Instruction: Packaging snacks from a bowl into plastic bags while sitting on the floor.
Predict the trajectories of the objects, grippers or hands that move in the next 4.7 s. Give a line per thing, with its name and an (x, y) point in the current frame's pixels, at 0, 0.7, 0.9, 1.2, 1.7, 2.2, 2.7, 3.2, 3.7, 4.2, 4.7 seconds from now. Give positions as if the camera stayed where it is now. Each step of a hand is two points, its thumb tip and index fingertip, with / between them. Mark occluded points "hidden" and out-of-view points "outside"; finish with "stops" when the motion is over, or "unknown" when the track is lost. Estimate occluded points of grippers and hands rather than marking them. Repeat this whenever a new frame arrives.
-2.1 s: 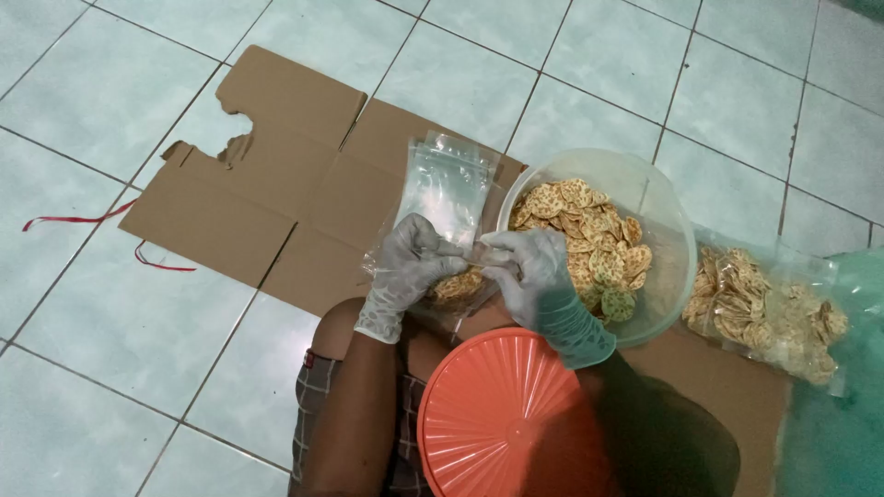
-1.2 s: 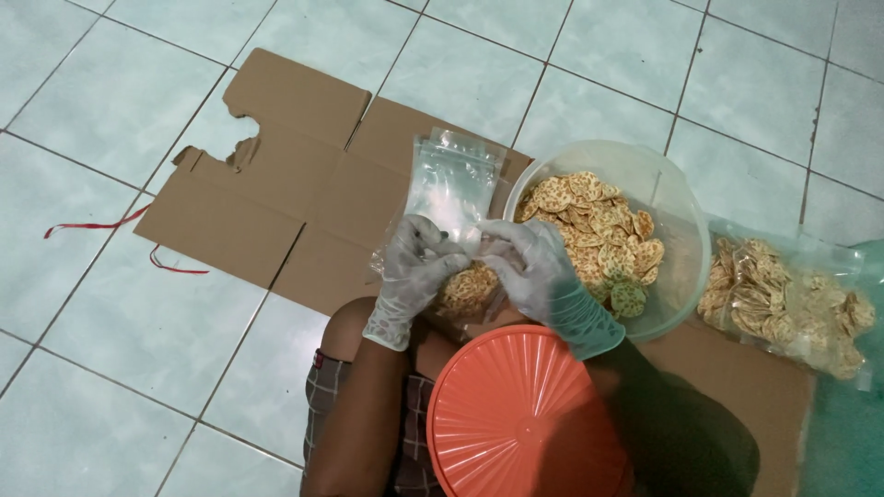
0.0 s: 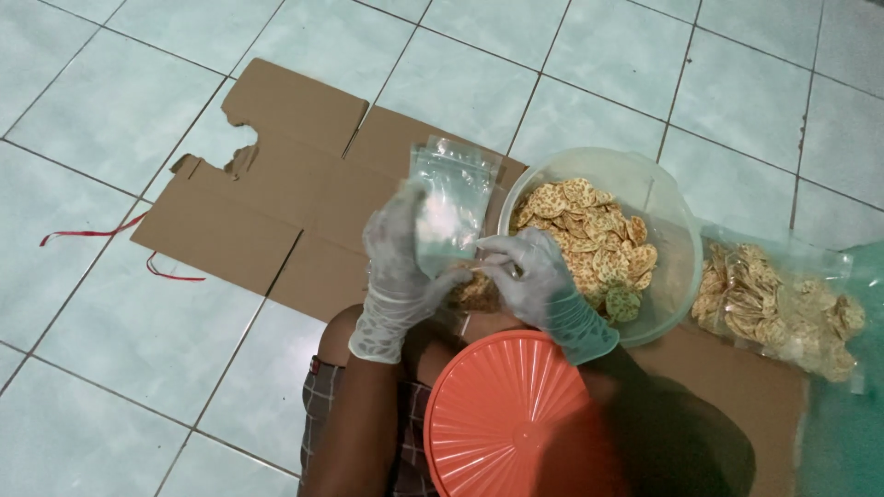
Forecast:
left hand: (484, 261)/(417, 180) (476, 270)/(468, 269) (475, 270)/(466, 265) (473, 275)/(466, 269) (467, 275)/(458, 264) (468, 271)/(463, 273) (470, 268)/(467, 270) (477, 274)/(470, 271) (464, 275)/(451, 271) (450, 281)/(440, 272) (455, 279)/(446, 279)

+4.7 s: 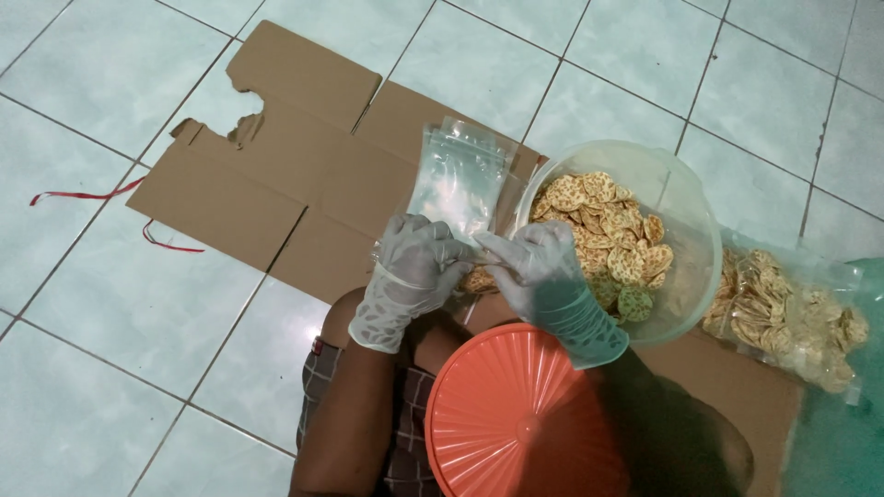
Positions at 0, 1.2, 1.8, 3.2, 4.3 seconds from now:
left hand: (469, 266)/(460, 266) (441, 256)/(440, 245) (454, 256)/(448, 255) (457, 256)/(451, 251) (444, 230)/(431, 218)
right hand: (492, 258)/(482, 233) (485, 257)/(490, 239) (484, 258)/(481, 242) (497, 248)/(498, 237) (509, 234)/(515, 215)

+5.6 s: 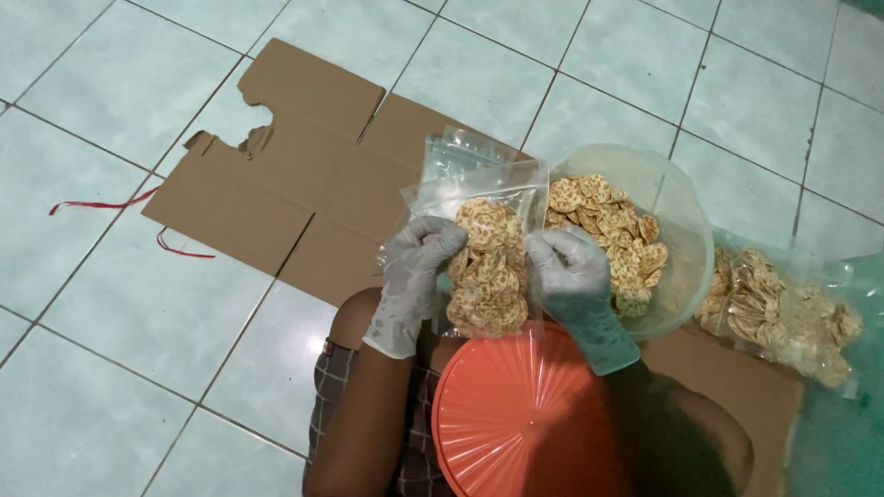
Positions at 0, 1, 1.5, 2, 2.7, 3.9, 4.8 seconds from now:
clear zip bag filled with chips: (488, 258) (518, 274) (512, 274) (520, 269) (521, 260) (516, 262) (740, 266)
left hand: (468, 223)/(453, 225) (469, 242)/(459, 248) (511, 262)/(483, 232) (526, 259)/(497, 231) (524, 286)/(456, 201) (526, 300)/(518, 235) (705, 348)/(754, 282)
right hand: (524, 240)/(526, 249) (568, 250)/(562, 268) (546, 258)/(543, 275) (561, 250)/(555, 254) (511, 295)/(546, 222) (501, 313)/(540, 242) (697, 322)/(756, 268)

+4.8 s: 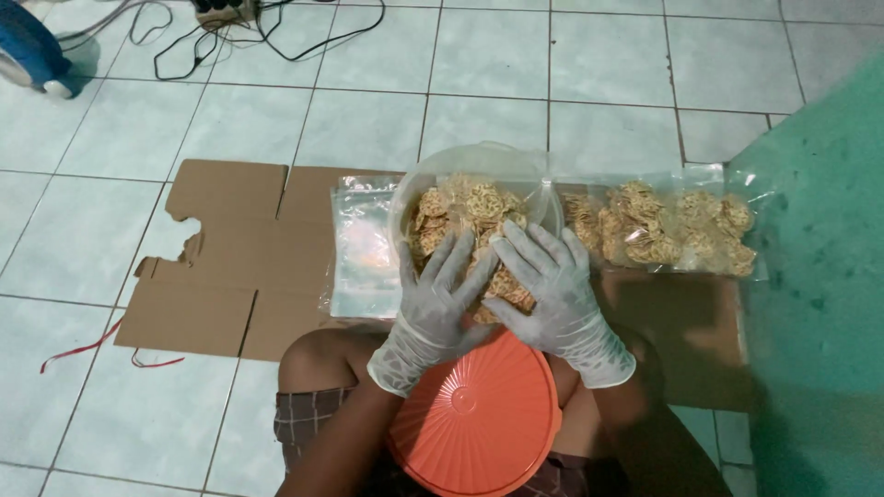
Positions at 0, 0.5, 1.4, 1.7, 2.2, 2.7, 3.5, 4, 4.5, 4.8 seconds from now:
clear zip bag filled with chips: (490, 242) (552, 229) (599, 231) (603, 231) (598, 232) (607, 228) (613, 227) (616, 222) (623, 222) (623, 222)
left hand: (504, 323)/(500, 254) (555, 306)/(568, 231) (601, 301)/(605, 221) (597, 304)/(612, 221) (592, 300)/(602, 221) (611, 291)/(614, 228) (611, 304)/(618, 216) (596, 303)/(601, 214) (518, 292)/(514, 226) (406, 271)/(381, 221)
right hand: (480, 306)/(492, 243) (541, 277)/(565, 219) (597, 265)/(619, 217) (606, 262)/(630, 215) (595, 265)/(615, 213) (621, 252)/(635, 220) (615, 258)/(638, 226) (600, 251)/(622, 219) (535, 239)/(545, 201) (441, 242)/(440, 200)

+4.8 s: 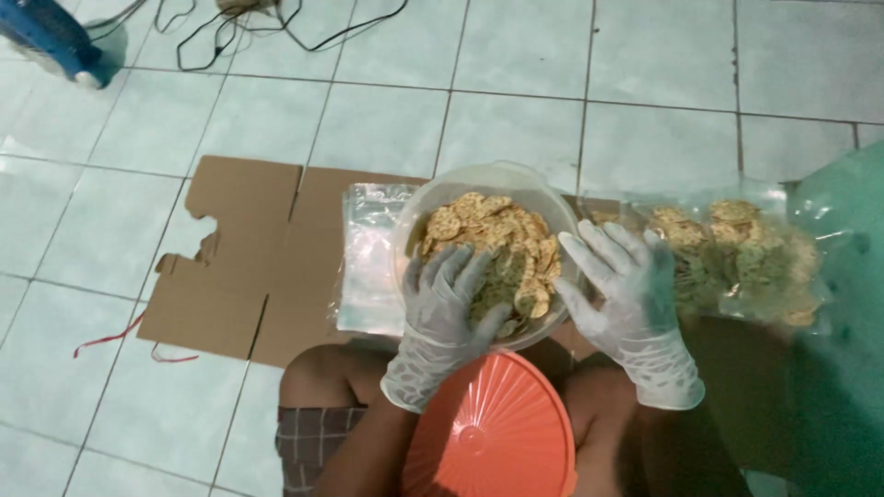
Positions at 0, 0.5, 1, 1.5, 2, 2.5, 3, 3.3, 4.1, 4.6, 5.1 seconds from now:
empty clear zip bag: hidden (301, 248) (301, 248) (301, 248) (282, 244) (231, 239) (215, 253) (198, 255) (533, 371) (664, 432) (658, 425)
left hand: (507, 305)/(489, 252) (387, 279)/(364, 244) (364, 290)/(345, 259) (371, 320)/(325, 257) (359, 303)/(341, 279) (325, 288)/(330, 288) (326, 297)/(331, 298) (319, 295)/(324, 296) (451, 303)/(410, 258) (651, 446)/(599, 336) (585, 349)/(584, 328)
right hand: (553, 280)/(562, 236) (415, 278)/(405, 245) (379, 291)/(373, 268) (341, 305)/(337, 274) (358, 294)/(355, 272) (382, 287)/(377, 269) (360, 261)/(362, 254) (363, 244)/(372, 245) (652, 283)/(644, 262) (603, 306)/(619, 316) (585, 329)/(583, 316)

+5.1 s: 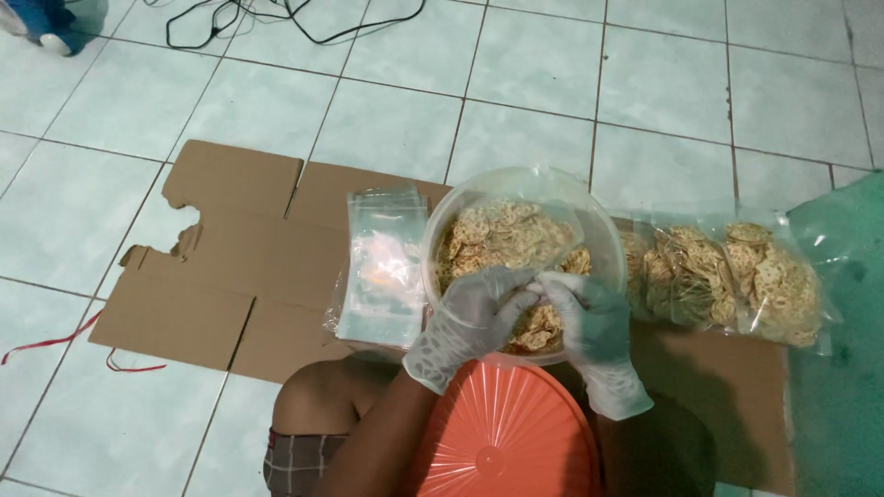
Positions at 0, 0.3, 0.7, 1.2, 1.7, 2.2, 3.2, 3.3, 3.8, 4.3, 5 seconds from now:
empty clear zip bag: (522, 251) (511, 253) (497, 247) (498, 236) (502, 240) (506, 238) (473, 216) (496, 221) (509, 239) (507, 241) (521, 236)
left hand: (538, 294)/(538, 276) (536, 294)/(534, 286) (542, 306)/(520, 303) (525, 279)/(508, 291) (521, 306)/(515, 311) (548, 305)/(535, 307) (471, 297)/(466, 308) (501, 302)/(492, 309) (521, 218)/(476, 194) (527, 228)/(481, 190) (529, 231)/(500, 215)
right hand: (542, 281)/(541, 271) (520, 284)/(546, 273) (528, 284)/(541, 269) (543, 288)/(554, 278) (555, 271)/(546, 264) (550, 273)/(557, 242) (511, 274)/(513, 249) (544, 279)/(534, 256) (544, 304)/(540, 284) (516, 296)/(518, 298) (520, 285)/(530, 260)

